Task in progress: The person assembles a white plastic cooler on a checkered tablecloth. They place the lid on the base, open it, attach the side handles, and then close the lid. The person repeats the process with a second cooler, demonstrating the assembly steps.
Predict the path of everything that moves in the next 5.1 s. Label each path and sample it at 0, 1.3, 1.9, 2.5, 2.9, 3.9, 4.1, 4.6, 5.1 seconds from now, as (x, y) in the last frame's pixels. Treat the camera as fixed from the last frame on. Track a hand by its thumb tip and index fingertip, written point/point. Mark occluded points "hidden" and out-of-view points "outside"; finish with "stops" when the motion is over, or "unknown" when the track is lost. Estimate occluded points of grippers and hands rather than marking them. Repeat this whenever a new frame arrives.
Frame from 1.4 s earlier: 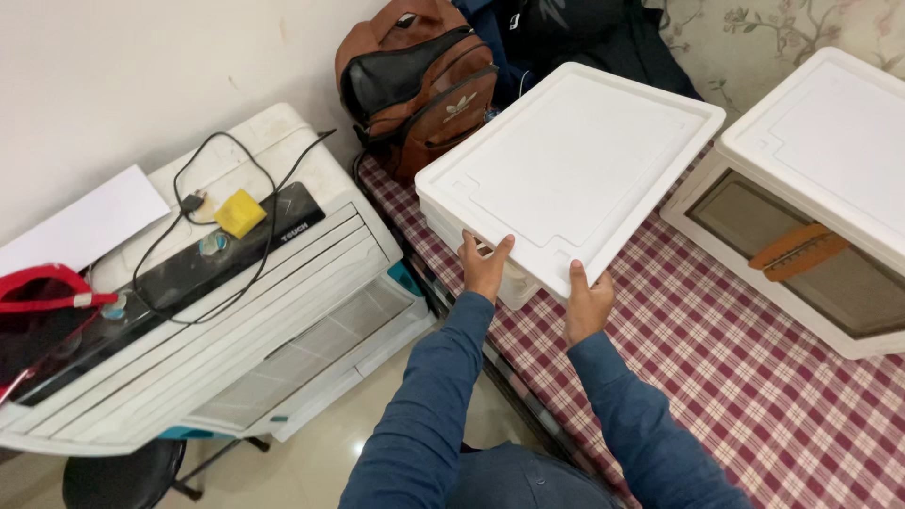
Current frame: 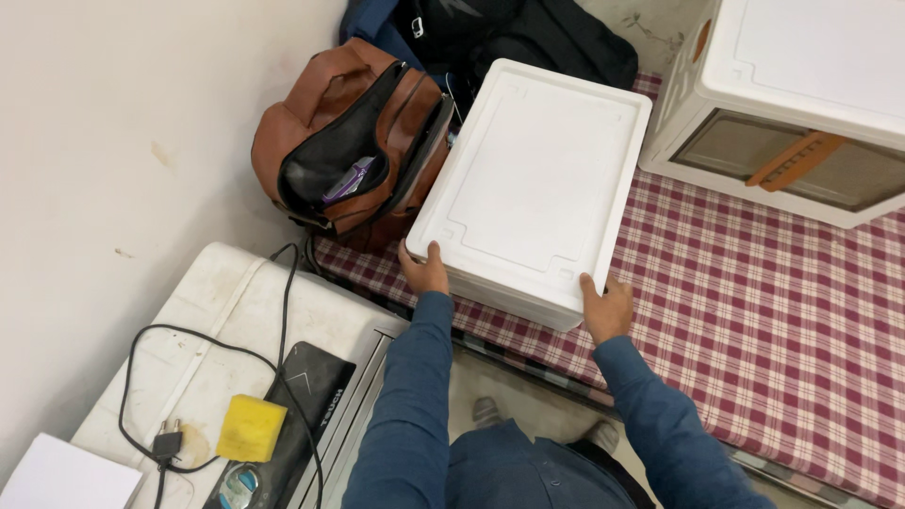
white plastic lid: (534, 181) (539, 185) (540, 185) (530, 185) (524, 191) (520, 204) (520, 200) (519, 186) (521, 185)
left hand: (433, 243)/(401, 239) (436, 248)/(416, 247) (441, 247)/(425, 226) (461, 204)/(453, 174) (469, 165)/(459, 134) (494, 74)/(479, 81) (494, 73)/(484, 62) (484, 106)/(481, 86) (466, 154)/(453, 131)
right hand: (583, 277)/(593, 276) (600, 271)/(612, 275) (596, 269)/(611, 273) (604, 205)/(609, 215) (607, 166)/(608, 171) (620, 110)/(614, 119) (619, 106)/(620, 107) (613, 121)/(614, 135) (599, 185)/(603, 200)

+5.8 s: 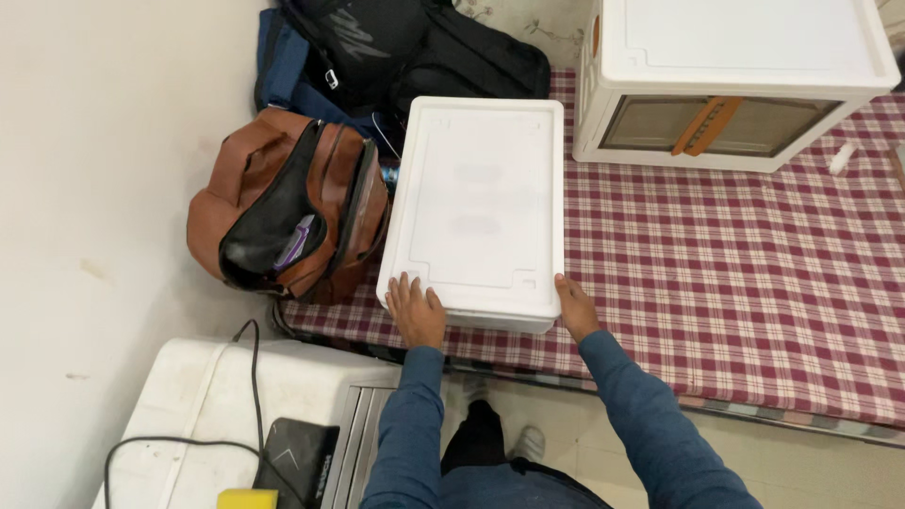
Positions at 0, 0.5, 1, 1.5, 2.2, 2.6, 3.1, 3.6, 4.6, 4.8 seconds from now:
white plastic lid: (742, 31) (742, 31) (742, 31) (742, 31) (742, 31) (742, 31) (742, 31) (742, 31) (724, 39) (725, 52)
white storage box with orange door handles: (707, 116) (707, 116) (707, 116) (707, 116) (707, 116) (707, 116) (707, 116) (707, 116) (700, 138) (699, 151)
left hand: (429, 290)/(414, 279) (443, 313)/(421, 294) (522, 328)/(508, 304) (666, 294)/(646, 268) (701, 237)/(681, 215) (699, 186)/(679, 171) (714, 140)/(692, 118) (717, 110)/(716, 78) (693, 105)/(716, 79) (688, 125)/(714, 96)
right hand: (559, 275)/(553, 280) (570, 310)/(564, 313) (660, 324)/(640, 321) (812, 299)/(775, 290) (831, 230)/(795, 227) (815, 184)/(792, 187) (780, 145)/(804, 117) (772, 104)/(788, 69) (785, 95)/(781, 78) (782, 115)/(781, 96)

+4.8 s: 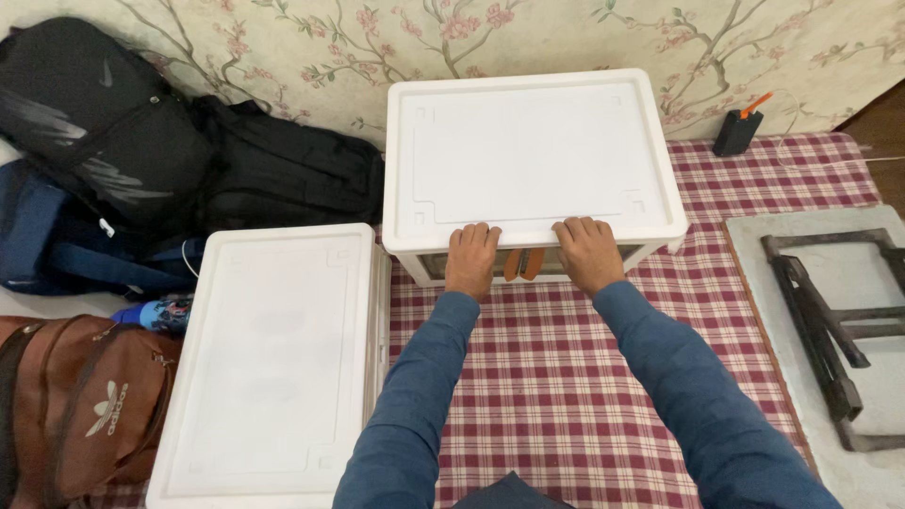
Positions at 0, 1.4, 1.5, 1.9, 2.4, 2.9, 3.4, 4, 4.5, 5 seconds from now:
white plastic lid: (530, 156) (565, 357) (569, 362) (581, 382) (586, 383) (585, 393) (579, 377) (567, 358) (557, 359) (544, 357)
white storage box with orange door handles: (525, 257) (562, 448) (564, 454) (584, 472) (592, 455) (589, 458) (583, 455) (561, 440) (553, 440) (527, 435)
left hand: (480, 257)/(496, 229) (521, 497)/(536, 474) (524, 503)/(531, 479) outside/(395, 504) outside outside outside/(428, 487) (513, 499)/(509, 460) (555, 504)/(549, 459) (566, 491)/(567, 466)
right hand: (566, 243)/(560, 225) (617, 505)/(617, 477) outside/(617, 483) outside/(529, 508) outside/(422, 499) outside/(420, 502) outside/(496, 502) outside/(561, 489) (602, 506)/(608, 485) outside/(643, 485)

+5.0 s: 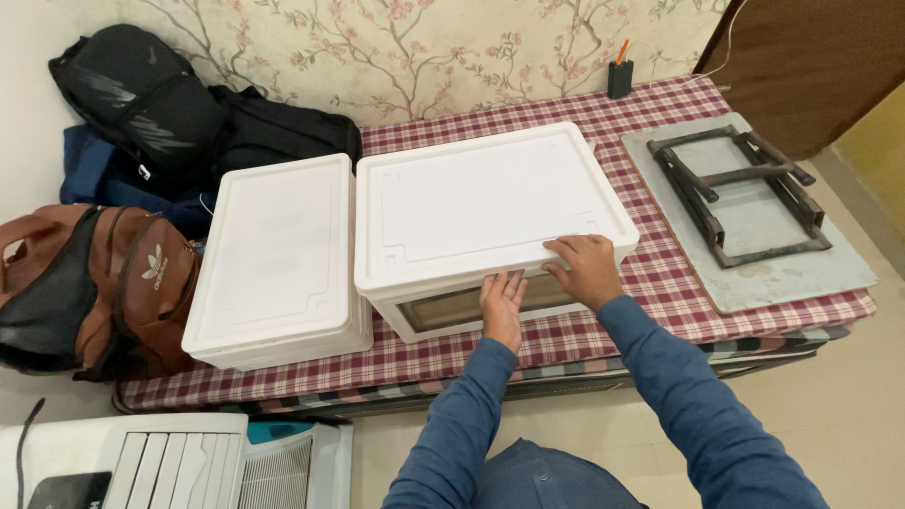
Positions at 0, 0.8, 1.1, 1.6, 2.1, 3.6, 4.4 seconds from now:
white plastic lid: (485, 202) (498, 198) (492, 199) (489, 212) (495, 209) (525, 200) (518, 142)
white storage box with orange door handles: (488, 294) (509, 288) (505, 289) (494, 228) stops
left hand: (502, 274)/(505, 267) (565, 253)/(553, 253) (572, 244)/(559, 241) (585, 246)/(581, 245) (590, 250)/(573, 249) (603, 238)/(580, 241) (612, 216)/(582, 220)
right hand: (546, 267)/(548, 245) (638, 215)/(652, 206) (634, 200)/(629, 207) (619, 190)/(613, 200) (611, 170)/(608, 183) (620, 149)/(607, 150) (654, 127)/(639, 122)

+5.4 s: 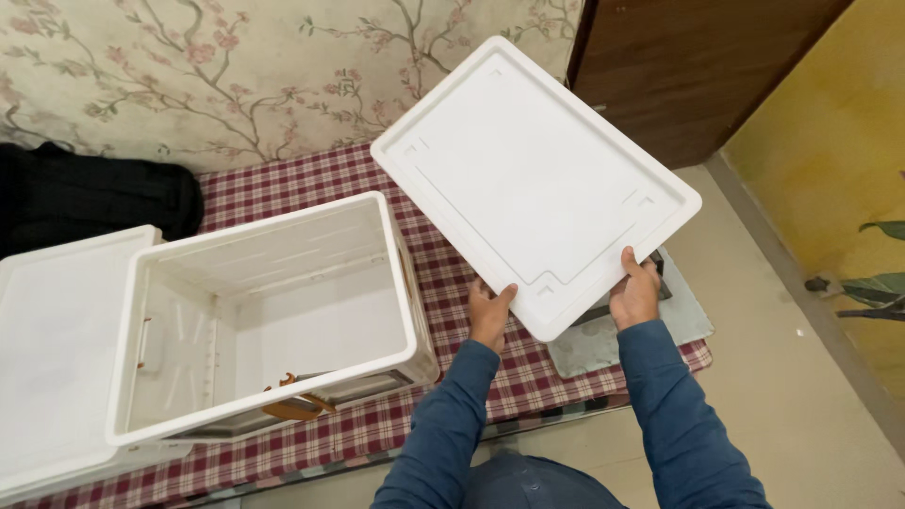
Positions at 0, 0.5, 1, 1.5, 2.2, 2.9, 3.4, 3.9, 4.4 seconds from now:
white plastic lid: (530, 184) (560, 233) (551, 240) (537, 237) (526, 245) stops
left hand: (515, 284)/(489, 272) (512, 333)/(495, 311) (502, 337)/(494, 319) (492, 339)/(475, 314) (483, 341)/(464, 318) (438, 367)/(418, 328) (344, 387)/(336, 365) (342, 376)/(346, 363) (342, 371)/(343, 359)
right hand: (629, 249)/(628, 240) (603, 298)/(614, 286) (574, 317)/(585, 304) (557, 320)/(565, 313) (544, 333)/(554, 326) (494, 320)/(557, 307) (355, 383)/(350, 360) (363, 375)/(366, 358) (351, 374)/(358, 356)

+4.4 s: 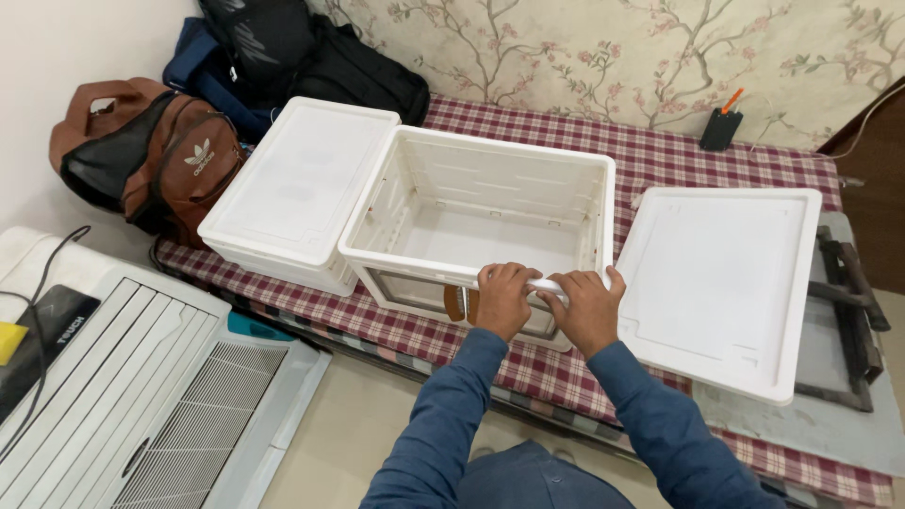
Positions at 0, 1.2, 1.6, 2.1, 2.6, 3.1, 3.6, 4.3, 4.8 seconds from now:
white storage box with orange door handles: (481, 226) (495, 221) (497, 227) (490, 228) (492, 229) (493, 227) (504, 232) (499, 228) (491, 226)
left hand: (531, 286)/(538, 278) (362, 262)/(335, 244) (346, 264)/(325, 244) (348, 252)/(339, 238) (346, 237)/(345, 228) (354, 225)/(348, 212) (364, 215)/(353, 200) (385, 166)/(375, 145) (383, 152)/(368, 128)
right hand: (541, 293)/(553, 281) (412, 271)/(418, 256) (353, 262)/(360, 249) (350, 256)/(359, 247) (354, 257)/(358, 246) (351, 252)/(356, 241) (379, 202)/(387, 201) (401, 152)/(406, 134) (415, 137)/(417, 124)

